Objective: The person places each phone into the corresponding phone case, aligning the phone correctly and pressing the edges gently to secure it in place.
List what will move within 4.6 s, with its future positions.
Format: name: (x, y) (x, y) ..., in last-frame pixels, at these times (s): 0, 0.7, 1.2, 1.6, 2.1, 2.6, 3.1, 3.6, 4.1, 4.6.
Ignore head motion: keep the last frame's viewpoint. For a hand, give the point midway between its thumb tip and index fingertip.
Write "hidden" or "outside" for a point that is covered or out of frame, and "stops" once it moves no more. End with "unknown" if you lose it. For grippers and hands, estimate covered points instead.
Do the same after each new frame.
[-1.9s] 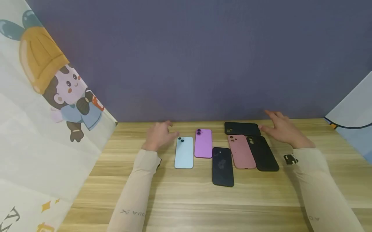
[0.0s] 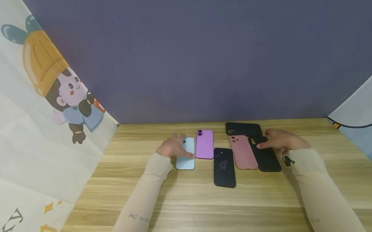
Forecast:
left hand: (191, 147) (190, 149) (189, 146) (190, 145) (201, 144) (207, 150) (209, 151) (206, 153) (205, 150) (204, 149)
right hand: (263, 141) (263, 143) (263, 144) (263, 144) (264, 143) (263, 143) (264, 143) (267, 148) (269, 146) (269, 140)

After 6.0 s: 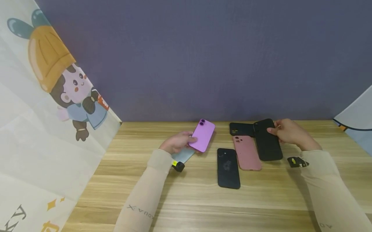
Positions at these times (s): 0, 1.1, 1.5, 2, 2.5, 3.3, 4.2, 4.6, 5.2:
black phone case: (268, 140) (265, 137) (263, 136) (262, 136) (261, 135) (259, 134) (256, 133) stops
left hand: (201, 140) (197, 138) (197, 138) (196, 137) (197, 138) (204, 137) (206, 135) stops
right hand: (275, 131) (274, 128) (273, 128) (271, 127) (270, 126) (267, 124) (265, 124) stops

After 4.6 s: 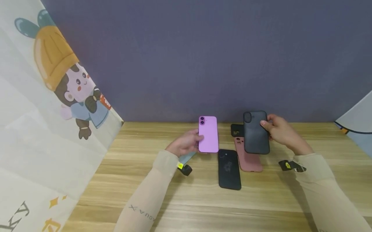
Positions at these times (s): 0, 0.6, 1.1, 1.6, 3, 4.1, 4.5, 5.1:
purple phone: (209, 134) (209, 134) (210, 134) (212, 134) (214, 137) (215, 135) (216, 136) (218, 137)
black phone case: (256, 132) (256, 132) (256, 131) (255, 131) (250, 137) (245, 135) stops
left hand: (208, 134) (208, 134) (210, 134) (211, 134) (213, 137) (214, 135) (215, 136) (217, 137)
right hand: (264, 122) (263, 122) (264, 121) (263, 121) (258, 127) (252, 125) stops

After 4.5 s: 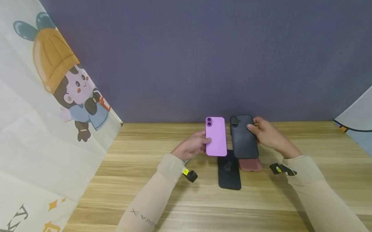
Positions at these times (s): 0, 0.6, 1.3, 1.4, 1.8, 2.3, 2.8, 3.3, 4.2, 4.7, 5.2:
black phone case: (244, 137) (243, 137) (241, 140) (240, 140) (239, 141) (238, 137) (237, 137) (236, 137) stops
left hand: (215, 137) (217, 137) (218, 139) (219, 140) (219, 139) (221, 137) (222, 137) (222, 137) (225, 138) stops
right hand: (251, 126) (251, 126) (248, 130) (247, 130) (246, 131) (245, 128) (244, 128) (243, 129) stops

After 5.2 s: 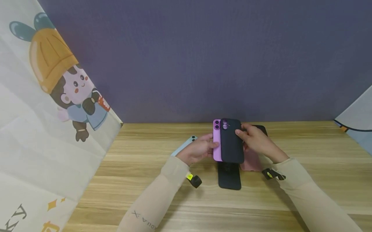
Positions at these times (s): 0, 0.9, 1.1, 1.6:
purple phone: (218, 140) (220, 129) (221, 125) (221, 130)
black phone case: (232, 140) (233, 128) (233, 124) (233, 130)
left hand: (224, 140) (227, 128) (228, 124) (228, 128)
right hand: (239, 132) (238, 120) (238, 116) (239, 122)

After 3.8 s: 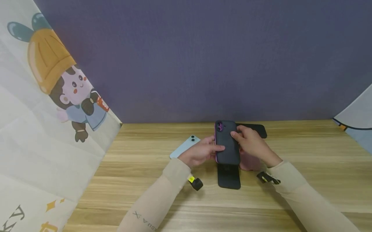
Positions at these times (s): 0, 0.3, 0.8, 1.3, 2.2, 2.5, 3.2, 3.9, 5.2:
purple phone: (227, 142) (227, 142) (226, 144) (224, 147) (228, 147) (229, 146) (229, 159) (230, 159) (217, 145)
black phone case: (227, 142) (227, 142) (226, 144) (224, 147) (228, 147) (229, 146) (229, 159) (230, 159) (217, 145)
left hand: (229, 143) (229, 145) (228, 147) (226, 150) (230, 147) (230, 146) (232, 159) (233, 160) (218, 144)
right hand: (234, 133) (234, 134) (233, 135) (232, 137) (239, 128) (240, 127) (231, 134) (233, 135) (225, 143)

